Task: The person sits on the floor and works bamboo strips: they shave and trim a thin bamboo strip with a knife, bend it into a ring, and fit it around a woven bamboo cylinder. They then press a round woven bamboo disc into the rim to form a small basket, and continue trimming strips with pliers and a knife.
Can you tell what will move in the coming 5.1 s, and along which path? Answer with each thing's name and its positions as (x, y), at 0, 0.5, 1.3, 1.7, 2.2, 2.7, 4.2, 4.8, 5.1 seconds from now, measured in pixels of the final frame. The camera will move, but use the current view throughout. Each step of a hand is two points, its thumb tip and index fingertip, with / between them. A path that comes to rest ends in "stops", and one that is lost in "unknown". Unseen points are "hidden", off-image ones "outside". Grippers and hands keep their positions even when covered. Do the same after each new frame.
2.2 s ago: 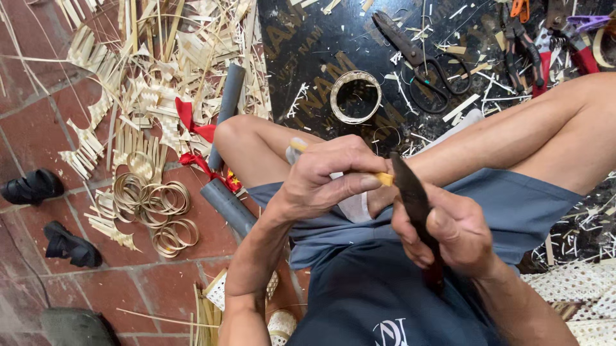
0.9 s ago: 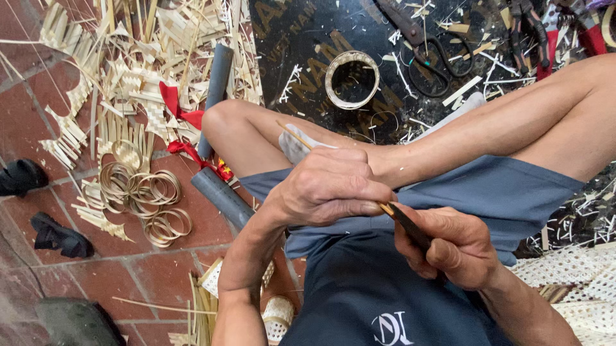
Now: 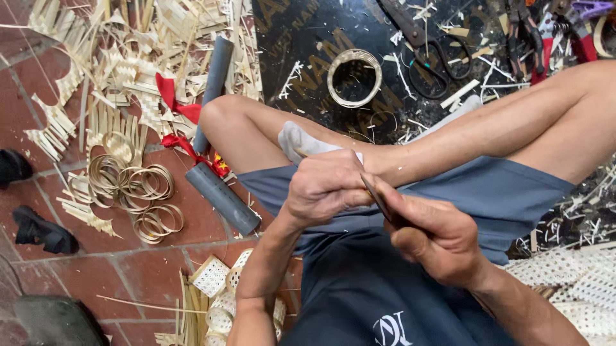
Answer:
knife with red-brown handle: (395, 217) (366, 212) (325, 78) (346, 101) (383, 204) (397, 227) (396, 241) (386, 229) (399, 205)
thin bamboo strip: (337, 176) (322, 169) (198, 168) (233, 112) (316, 159) (298, 172) (280, 170) (326, 178) (338, 145)
left hand: (373, 201)/(374, 188) (345, 176)/(301, 122) (145, 181)/(181, 155) (189, 177)/(213, 154) (308, 166)/(330, 157) (345, 188)/(352, 174) (359, 229)/(359, 219) (357, 220)/(351, 163) (277, 190)/(240, 159)
right hand: (403, 242)/(393, 188) (389, 196)/(351, 206) (258, 35)/(275, 51) (311, 107)/(317, 105) (408, 185)/(358, 144) (411, 213)/(370, 214) (416, 243)/(395, 257) (376, 210)/(355, 176) (421, 159)/(401, 194)

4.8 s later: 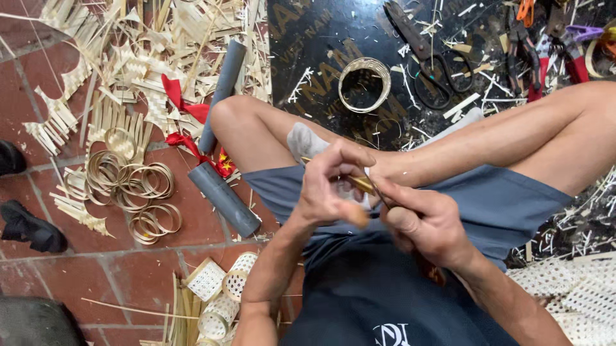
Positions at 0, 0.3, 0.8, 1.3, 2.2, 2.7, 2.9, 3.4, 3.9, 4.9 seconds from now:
knife with red-brown handle: (404, 229) (413, 209) (329, 135) (431, 232) (406, 173) (410, 183) (407, 183) (415, 202) (430, 211) (453, 92)
thin bamboo strip: (345, 177) (353, 148) (255, 165) (345, 178) (374, 120) (381, 132) (378, 133) (351, 167) (377, 157) (333, 23)
left hand: (375, 219)/(370, 163) (304, 182)/(269, 149) (224, 181)/(250, 170) (382, 197)/(385, 188) (376, 132)/(381, 114) (382, 143)/(387, 127) (380, 140)/(381, 127) (391, 150)/(388, 141) (377, 157)/(373, 146) (327, 99)/(333, 91)
right hand: (395, 209)/(373, 176) (436, 163)/(414, 199) (313, 108)/(300, 92) (443, 226)/(398, 188) (431, 142)/(378, 127) (435, 162)/(385, 149) (430, 165)/(383, 149) (438, 173)/(396, 165) (431, 182)/(395, 144) (466, 47)/(458, 3)

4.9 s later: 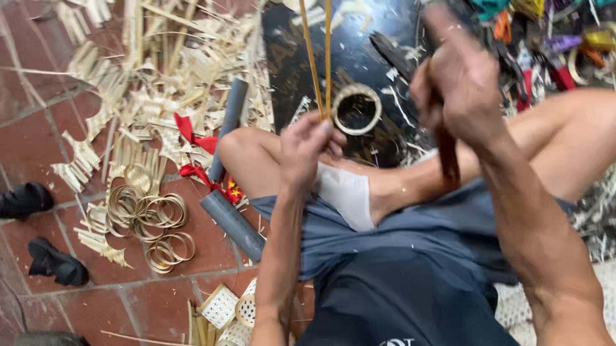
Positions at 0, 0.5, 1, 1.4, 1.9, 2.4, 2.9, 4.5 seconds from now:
knife with red-brown handle: (441, 111) (452, 37) stops
long grey plastic pipe: (229, 125) (229, 125) (226, 124) (260, 103) (343, 108) (384, 139) (437, 177) (217, 166)
thin bamboo strip: (327, 58) (348, 45) (442, 38) (423, 98) (435, 175) (429, 168) (381, 169) (282, 37)
thin split-off bamboo strip: (312, 58) (328, 29) (278, 49) (278, 49) (278, 49) (278, 49) (278, 49) outside
left hand: (326, 125)/(332, 117) (327, 84)/(332, 87) (231, 127)/(221, 124) (273, 126)/(270, 116) (320, 149)/(355, 137) (344, 177)/(386, 173) (386, 196)/(393, 200) (219, 164)/(222, 164)
right hand: (445, 71)/(435, 33) (383, 1)/outside (463, 31)/(451, 27) (459, 93)/(443, 89) (560, 216)/(522, 186) (528, 120)/(507, 119) (327, 150)/(344, 156) (272, 38)/(281, 33)

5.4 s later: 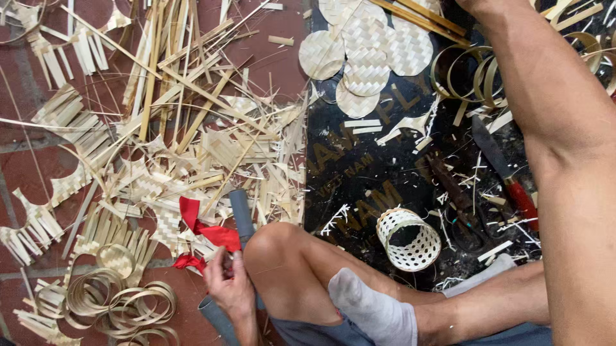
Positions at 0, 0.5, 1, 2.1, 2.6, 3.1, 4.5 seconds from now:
knife with red-brown handle: (506, 173) (506, 173) (506, 173) (484, 302) outside outside outside
flat yellow bamboo strip: hidden hidden (377, 244) (397, 322) outside outside (402, 324)
left hand: (237, 251)/(221, 245) (277, 249)/(265, 241) (330, 217)/(337, 198) (400, 315)/(399, 322) (411, 344)/outside outside (382, 329)/(389, 332)

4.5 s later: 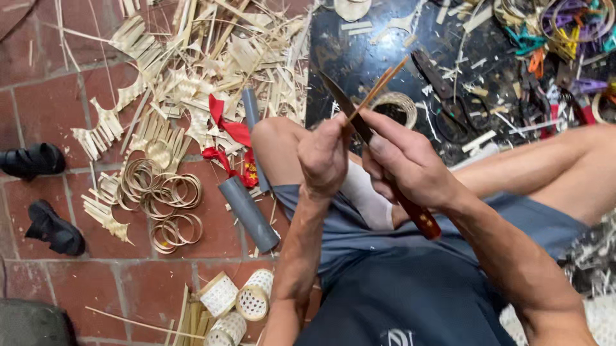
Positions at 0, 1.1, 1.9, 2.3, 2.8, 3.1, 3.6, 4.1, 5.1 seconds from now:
knife with red-brown handle: (378, 154) (476, 69) (470, 66) stops
long grey plastic pipe: (253, 135) (253, 135) (256, 134) (221, 130) (394, 127) (409, 151) (435, 195) (378, 142) (415, 131)
flat yellow bamboo strip: (356, 110) (348, 45) (407, 56) (431, 82) (497, 157) (478, 200) (423, 159) (385, 154) (397, 142)
thin split-off bamboo strip: (377, 86) (342, 35) (356, 45) stops
left hand: (343, 122)/(345, 112) (316, 6)/(321, 10) (259, 124)/(242, 126) (239, 128)/(216, 117) (367, 146)/(391, 139) (379, 157)/(410, 166) (391, 202)/(414, 202) (353, 140)/(378, 149) (395, 154)/(383, 132)
right hand: (381, 140)/(360, 109) (451, 66)/(458, 31) (401, 60)/(398, 62) (444, 70)/(442, 82) (515, 158)/(508, 156) outside (405, 86)/(400, 93) (440, 191)/(453, 183) (415, 154)/(438, 135)

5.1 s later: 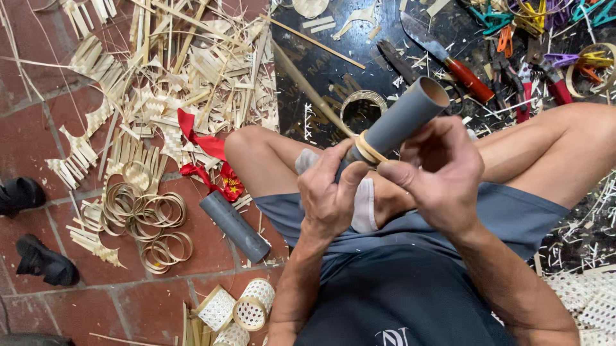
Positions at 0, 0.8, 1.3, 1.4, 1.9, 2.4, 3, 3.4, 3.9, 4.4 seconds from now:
long grey plastic pipe: (385, 133) (346, 184) (212, 187) (231, 184) hidden hidden hidden hidden hidden hidden
black-handled cutting pliers: (503, 75) (503, 75) (503, 75) (503, 75) (503, 75) (503, 75) (513, 73) (484, 142) (394, 192) (385, 209)
flat yellow bamboo strip: (366, 149) (337, 194) (352, 125) (347, 133) (270, 182) (288, 188) (304, 155) (294, 172) (296, 180) (298, 188)
left hand: (363, 163)/(351, 139) (326, 204)/(323, 185) (217, 185)/(212, 190) (234, 179)/(221, 179) (267, 196)/(267, 185) (278, 201)/(282, 194) (319, 170)/(324, 159) (340, 174)/(344, 168) (353, 179)/(353, 173) (346, 196)/(344, 198)
right hand: (385, 160)/(406, 137) (351, 203)/(334, 166) (331, 142)/(326, 152) (326, 151)/(327, 161) (305, 151)/(316, 147) (410, 75)/(414, 55) (505, 87)/(524, 68) (473, 185)/(471, 171) (409, 202)/(406, 195) (410, 234)/(406, 233)

